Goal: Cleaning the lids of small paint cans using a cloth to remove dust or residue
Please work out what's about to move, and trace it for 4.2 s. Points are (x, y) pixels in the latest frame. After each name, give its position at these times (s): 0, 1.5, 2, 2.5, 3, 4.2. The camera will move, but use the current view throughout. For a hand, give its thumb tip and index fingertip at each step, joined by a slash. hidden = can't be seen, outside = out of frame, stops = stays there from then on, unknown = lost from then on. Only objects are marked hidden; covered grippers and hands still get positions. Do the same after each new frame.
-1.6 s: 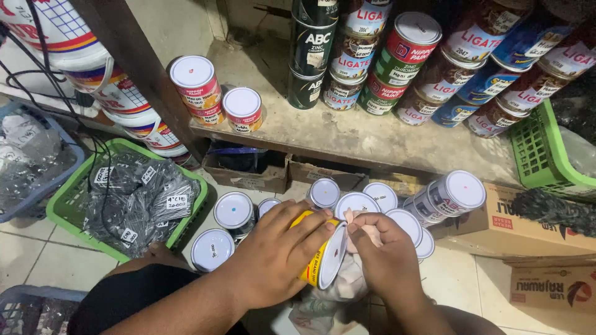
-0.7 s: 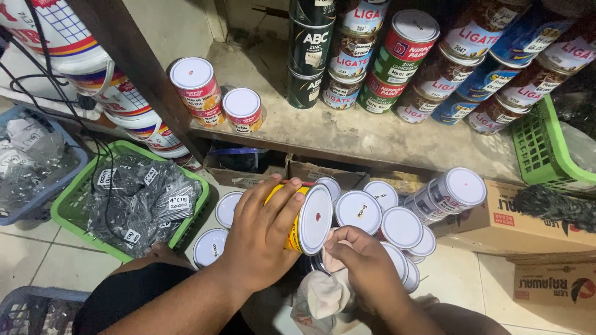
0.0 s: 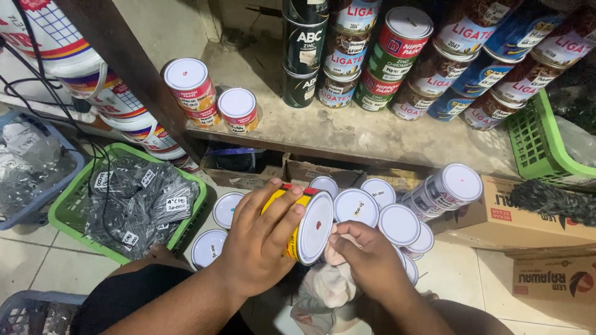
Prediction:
red and yellow Nippon Paint can: (303, 224) (313, 255) (300, 223) (299, 218) (300, 218) (300, 240)
pale pink floral cloth: (326, 287) (337, 290) (329, 285) (319, 291) (323, 283) (318, 307)
left hand: (303, 232)/(300, 209) (301, 271)/(327, 223) (303, 242)/(294, 190) (303, 250)/(286, 180) (314, 253)/(285, 183) (271, 240)/(293, 200)
right hand: (332, 237)/(327, 239) (339, 230)/(330, 219) (334, 233)/(334, 227) (318, 259)/(317, 252) (326, 249)/(324, 228) (308, 291)/(322, 203)

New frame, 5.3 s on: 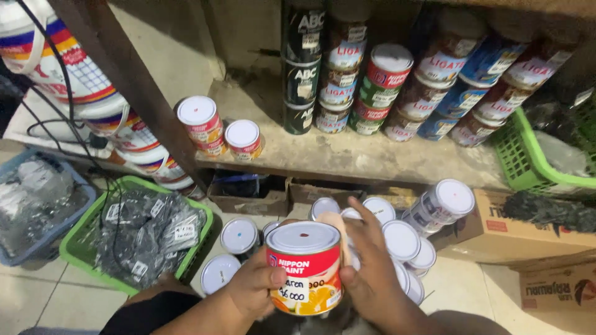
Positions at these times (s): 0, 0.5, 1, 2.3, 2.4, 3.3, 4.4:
red and yellow Nippon Paint can: (304, 267) (284, 250) (285, 242) (308, 253) (309, 246) (318, 240) (290, 233)
pale pink floral cloth: (335, 233) (328, 262) (328, 262) (338, 260) (330, 258) (348, 240) (297, 262)
left hand: (282, 274)/(314, 233) (261, 258)/(293, 215) (259, 249)/(289, 213) (304, 258)/(302, 218) (304, 248)/(296, 213) (314, 260)/(300, 212) (299, 243)/(276, 211)

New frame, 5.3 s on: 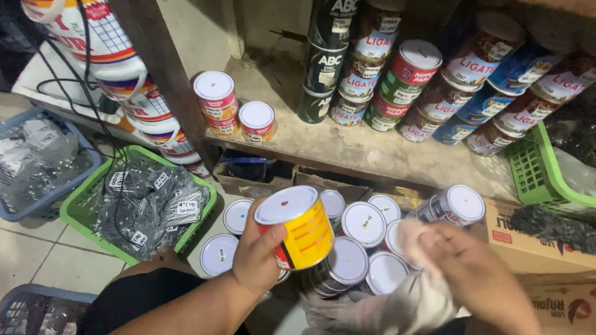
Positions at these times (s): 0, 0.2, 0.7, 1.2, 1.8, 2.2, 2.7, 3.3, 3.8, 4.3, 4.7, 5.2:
red and yellow Nippon Paint can: (294, 226) (294, 222) (301, 226) (324, 220) (338, 241) (331, 237) (329, 233) (300, 141) (247, 62) (238, 61) (238, 64) (238, 73)
pale pink floral cloth: (410, 293) (428, 248) (368, 252) stops
left hand: (281, 230)/(280, 201) (280, 221)/(278, 199) (297, 226)/(289, 203) (318, 234)/(294, 193) (332, 279)/(325, 206) (329, 279)/(316, 207) (321, 281)/(303, 201) (251, 130)/(266, 106) (198, 75)/(192, 44) (207, 86)/(204, 62) (207, 109)/(208, 76) (214, 108)/(216, 87)
right hand: (427, 234)/(412, 245) (528, 198)/(508, 215) (397, 205)/(406, 181) (317, 256)/(341, 199) (352, 274)/(334, 217) (343, 271)/(353, 205) (325, 265)/(356, 204) (285, 172)/(320, 111) (234, 90)/(257, 29) (226, 80)/(238, 35) (229, 81)/(247, 42) (230, 89)/(249, 50)

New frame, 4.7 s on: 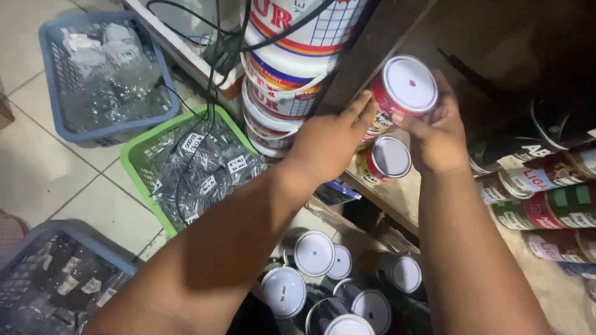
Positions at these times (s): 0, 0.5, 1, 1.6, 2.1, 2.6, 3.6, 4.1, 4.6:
red and yellow Nippon Paint can: (402, 93) (391, 98) (384, 100) (384, 99) (374, 107) stops
left hand: (347, 140)/(373, 103) (355, 140)/(370, 117) (357, 135)/(366, 120) (351, 141)/(360, 128) (355, 144)/(359, 128) (411, 215)/(401, 209) outside outside outside
right hand: (392, 118)/(435, 75) (381, 121)/(421, 79) (367, 130)/(409, 92) (369, 131)/(403, 97) (374, 148)/(422, 103) (453, 218)/(491, 183) outside outside outside

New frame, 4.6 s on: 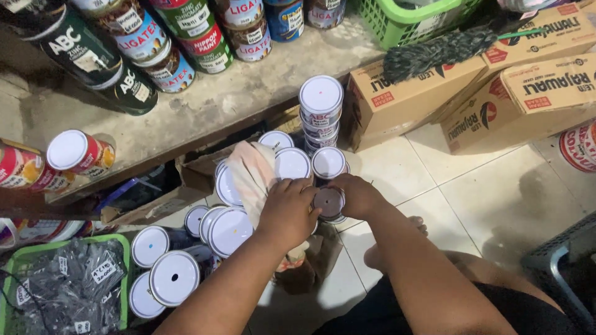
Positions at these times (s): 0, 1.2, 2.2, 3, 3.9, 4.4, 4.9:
pale pink floral cloth: (253, 181) (253, 181) (253, 181) (223, 236) (211, 270) (215, 277) (198, 294)
small paint can with dark-dotted white lid: (329, 203) (325, 204) (339, 188) (257, 186) (236, 181) (226, 189) (227, 194)
left hand: (318, 211)/(316, 192) (299, 220)/(298, 194) (266, 256)/(273, 247) (208, 260)/(214, 253) (213, 272)/(220, 261) (212, 272)/(219, 262) (197, 264)/(194, 261)
right hand: (343, 209)/(329, 188) (327, 224)/(333, 201) (339, 203)/(357, 173) (281, 188)/(305, 151) (275, 185)/(290, 152) (258, 176)/(280, 134) (278, 168)/(295, 138)

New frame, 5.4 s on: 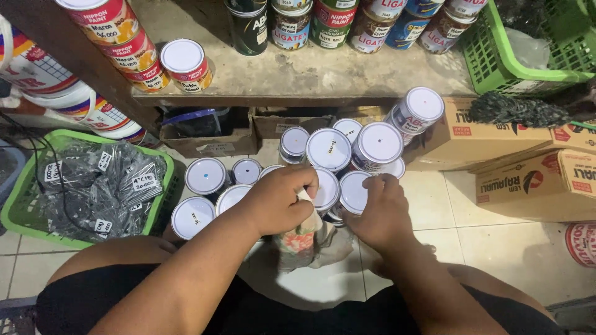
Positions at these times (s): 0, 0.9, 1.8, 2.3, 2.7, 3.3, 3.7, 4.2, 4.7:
pale pink floral cloth: (303, 237) (302, 248) (290, 254) (289, 251) (290, 253) (287, 249) (282, 243) (304, 238) (313, 246)
small paint can with plain white lid: (357, 194) (361, 190) (325, 179) (323, 177) (337, 146) (332, 137) stops
left hand: (304, 202)/(309, 198) (301, 224)/(304, 218) (296, 215)/(292, 177) (292, 212)/(289, 176) (292, 215)/(291, 178) (283, 208)/(286, 175) (285, 207)/(287, 181) (326, 208)/(332, 193) (335, 212)/(337, 190)
right hand: (347, 213)/(366, 187) (349, 208)/(374, 188) (313, 202)/(344, 170) (308, 189)/(340, 146) (321, 168)/(351, 134) (320, 154)/(339, 123) (327, 148)/(351, 109) (357, 196)/(361, 187) (342, 219)/(361, 194)

